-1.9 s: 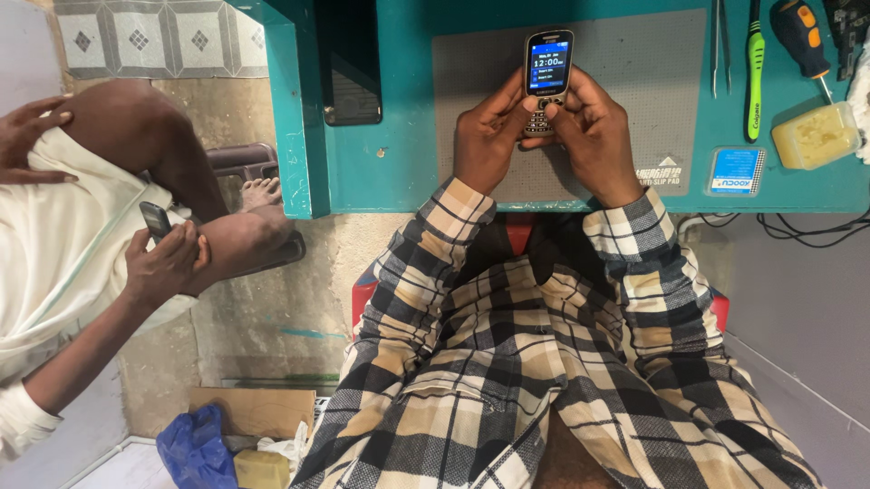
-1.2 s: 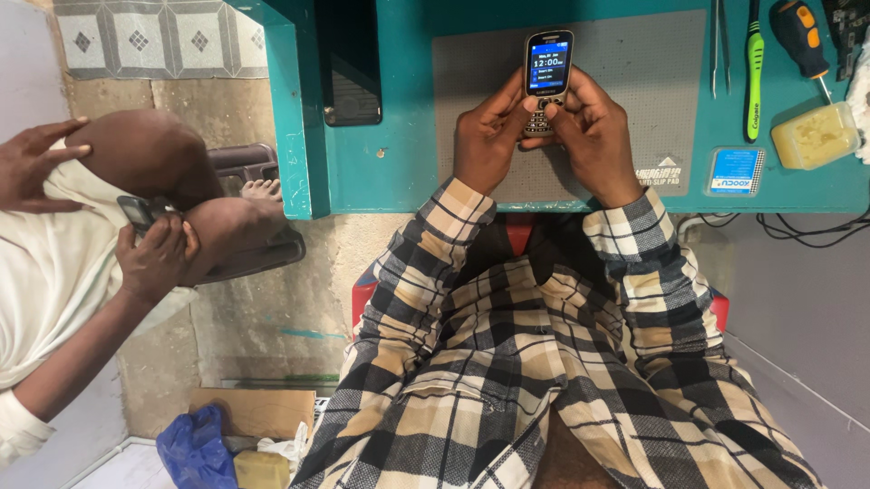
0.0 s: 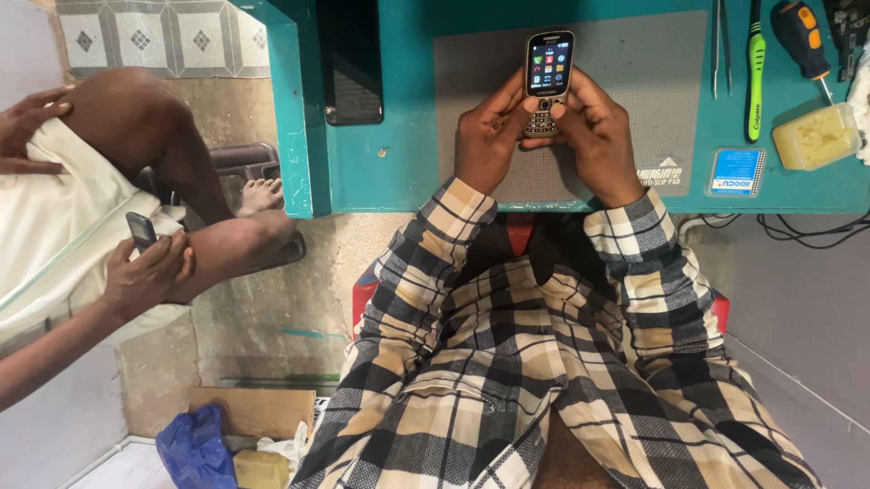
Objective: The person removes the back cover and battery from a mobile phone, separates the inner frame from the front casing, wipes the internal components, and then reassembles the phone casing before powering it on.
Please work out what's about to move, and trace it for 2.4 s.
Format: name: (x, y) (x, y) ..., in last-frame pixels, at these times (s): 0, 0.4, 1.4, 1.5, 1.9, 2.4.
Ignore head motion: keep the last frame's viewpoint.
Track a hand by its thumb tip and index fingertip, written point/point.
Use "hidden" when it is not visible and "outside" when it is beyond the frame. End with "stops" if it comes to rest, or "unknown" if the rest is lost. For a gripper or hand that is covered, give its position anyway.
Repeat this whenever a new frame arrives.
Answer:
left hand: (531, 104)/(528, 65) (535, 104)/(526, 60) (523, 96)/(513, 63) (523, 95)/(513, 65) (525, 92)/(515, 68) (523, 106)/(523, 85)
right hand: (555, 104)/(550, 64) (549, 108)/(560, 59) (523, 124)/(566, 59) (519, 127)/(562, 58) (524, 116)/(566, 60) (519, 107)/(558, 73)

